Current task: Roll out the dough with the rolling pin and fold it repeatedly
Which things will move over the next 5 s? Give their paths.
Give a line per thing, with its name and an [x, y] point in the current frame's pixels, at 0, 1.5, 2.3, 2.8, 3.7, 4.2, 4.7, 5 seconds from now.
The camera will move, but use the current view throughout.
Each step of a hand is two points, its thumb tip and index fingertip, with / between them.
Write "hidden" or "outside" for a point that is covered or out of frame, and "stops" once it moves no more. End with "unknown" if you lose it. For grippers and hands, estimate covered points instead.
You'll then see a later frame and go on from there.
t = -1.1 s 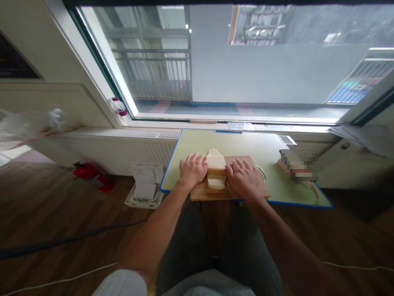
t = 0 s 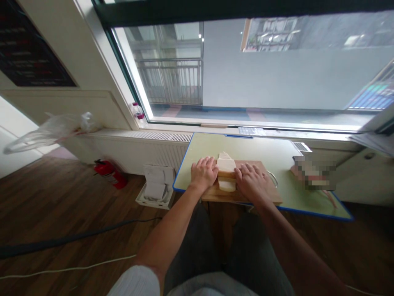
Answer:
left hand: [217, 166]/[214, 158] [216, 176]/[213, 165] [216, 166]/[215, 163] [218, 158]/[216, 153] [218, 174]/[214, 164] [220, 154]/[216, 149] [219, 159]/[217, 155] [218, 174]/[216, 165]
right hand: [238, 170]/[241, 166] [239, 180]/[244, 171] [238, 170]/[242, 165] [237, 162]/[239, 160] [240, 177]/[246, 169] [239, 162]/[238, 160] [242, 165]/[242, 164] [241, 178]/[246, 170]

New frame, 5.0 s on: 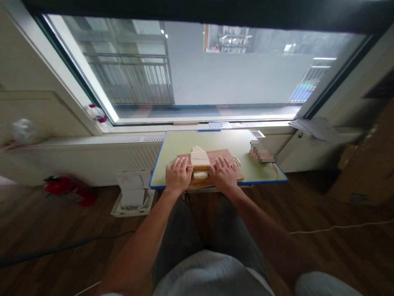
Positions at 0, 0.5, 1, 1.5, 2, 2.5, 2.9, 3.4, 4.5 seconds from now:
left hand: [191, 165]/[189, 158] [191, 154]/[191, 152] [191, 171]/[189, 162] [191, 161]/[191, 157] [191, 166]/[190, 161] [190, 162]/[191, 161] [190, 164]/[190, 160] [190, 160]/[191, 160] [190, 158]/[191, 156]
right hand: [212, 165]/[215, 158] [210, 154]/[212, 155] [213, 169]/[216, 161] [210, 162]/[214, 157] [211, 165]/[213, 160] [209, 161]/[211, 160] [209, 163]/[212, 160] [209, 160]/[211, 157] [207, 158]/[209, 155]

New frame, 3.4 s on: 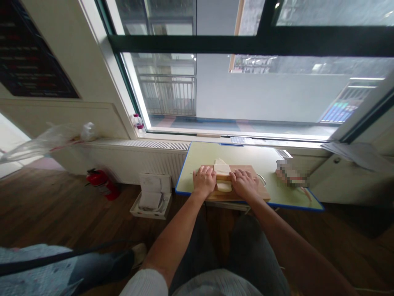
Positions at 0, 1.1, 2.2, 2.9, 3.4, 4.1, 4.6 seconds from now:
left hand: [215, 171]/[214, 171] [215, 169]/[215, 168] [216, 171]/[215, 170] [214, 186]/[214, 183] [216, 170]/[214, 169] [215, 173]/[214, 172] [214, 169]/[214, 168]
right hand: [233, 173]/[234, 171] [231, 171]/[232, 169] [232, 174]/[231, 172] [238, 188]/[236, 183] [235, 177]/[232, 171] [234, 178]/[235, 173] [234, 177]/[230, 172]

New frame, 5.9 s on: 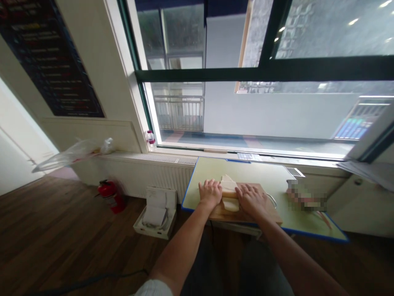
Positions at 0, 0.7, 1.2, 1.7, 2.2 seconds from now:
left hand: [220, 185]/[220, 186] [220, 185]/[221, 185] [221, 194]/[220, 186] stops

